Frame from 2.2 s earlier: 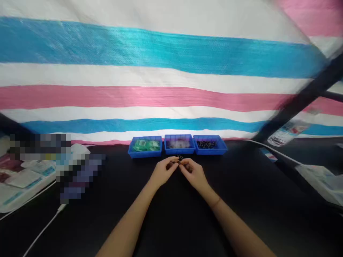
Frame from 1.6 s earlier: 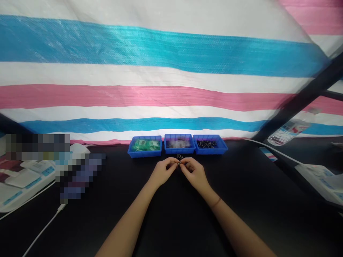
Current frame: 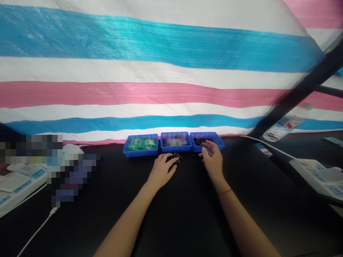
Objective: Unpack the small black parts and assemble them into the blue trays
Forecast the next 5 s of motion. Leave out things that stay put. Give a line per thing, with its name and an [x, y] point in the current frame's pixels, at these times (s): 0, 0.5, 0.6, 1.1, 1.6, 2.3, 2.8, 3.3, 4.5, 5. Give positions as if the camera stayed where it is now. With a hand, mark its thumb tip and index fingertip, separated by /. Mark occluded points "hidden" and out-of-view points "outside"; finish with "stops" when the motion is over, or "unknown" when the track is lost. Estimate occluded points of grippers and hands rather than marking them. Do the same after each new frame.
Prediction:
right hand: [203, 147]/[206, 141] [183, 160]/[179, 158] [181, 161]/[177, 160] [178, 163]/[175, 162] [179, 163]/[176, 160] [177, 163]/[175, 159] [178, 164]/[176, 159] [179, 163]/[177, 158] [177, 162]/[175, 161] [201, 148]/[203, 141]

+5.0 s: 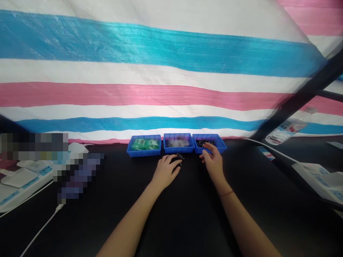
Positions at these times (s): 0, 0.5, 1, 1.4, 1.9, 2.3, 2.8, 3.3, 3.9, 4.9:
right hand: [204, 150]/[206, 143] [187, 160]/[184, 157] [180, 164]/[178, 161] [181, 164]/[179, 162] [182, 163]/[180, 161] [180, 164]/[179, 163] [182, 164]/[180, 160] [181, 164]/[179, 162] [206, 146]/[208, 142] [183, 163]/[181, 162]

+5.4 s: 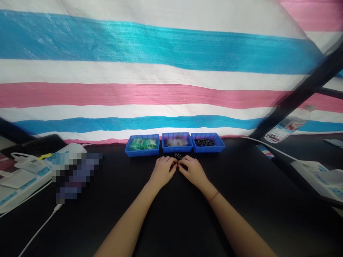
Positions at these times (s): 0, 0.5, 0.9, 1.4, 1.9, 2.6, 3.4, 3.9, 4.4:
left hand: [176, 165]/[177, 163] [174, 167]/[176, 164] [175, 169]/[177, 167] [176, 169]/[179, 167] [175, 165]/[180, 162] [176, 166]/[180, 164] [174, 159]/[176, 155] [174, 160]/[175, 160] [175, 158]/[176, 156]
right hand: [180, 165]/[178, 165] [179, 168]/[176, 165] [179, 168]/[177, 166] [180, 168]/[178, 167] [180, 167]/[178, 165] [179, 166]/[177, 164] [185, 160]/[182, 156] [180, 159]/[178, 153] [180, 157]/[177, 157]

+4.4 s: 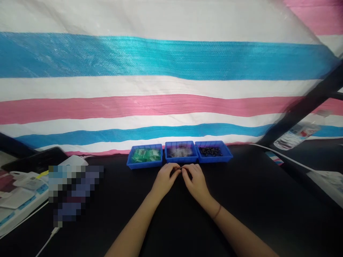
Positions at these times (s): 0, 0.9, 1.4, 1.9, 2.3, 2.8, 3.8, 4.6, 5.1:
small black part: [181, 168] [180, 169] [181, 168] [181, 168] [181, 167] [200, 159] hidden hidden hidden
right hand: [185, 170]/[181, 170] [184, 172]/[181, 171] [184, 171]/[181, 168] [184, 172]/[181, 167] [184, 171]/[181, 167] [200, 158]/[202, 157] [188, 169]/[184, 167] [184, 171]/[181, 169] [184, 171]/[180, 167]

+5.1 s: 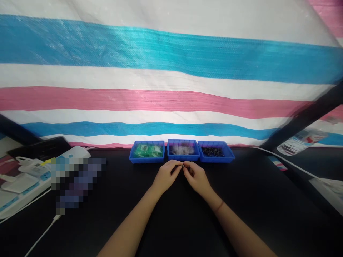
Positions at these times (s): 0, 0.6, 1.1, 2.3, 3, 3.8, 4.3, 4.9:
small black part: [183, 165] [184, 166] [183, 166] [183, 165] [200, 158] hidden hidden hidden
right hand: [185, 168]/[181, 164] [185, 169]/[183, 165] [185, 170]/[182, 167] [185, 168]/[183, 167] [200, 159]/[201, 157] [186, 171]/[184, 165] [187, 170]/[183, 164] [185, 170]/[181, 168]

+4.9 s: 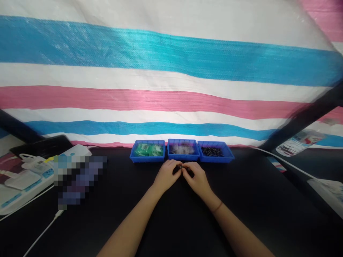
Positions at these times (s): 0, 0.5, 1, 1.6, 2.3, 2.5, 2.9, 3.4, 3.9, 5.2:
small black part: [181, 166] [182, 165] [184, 165] [183, 164] [184, 164] [199, 157] [210, 151] hidden hidden hidden
right hand: [185, 169]/[181, 167] [185, 169]/[182, 166] [185, 168]/[182, 167] [185, 169]/[182, 161] [185, 169]/[183, 164] [199, 158]/[198, 157] [211, 151]/[211, 156] [191, 165]/[189, 170] [184, 168]/[181, 168] [184, 169]/[182, 168]

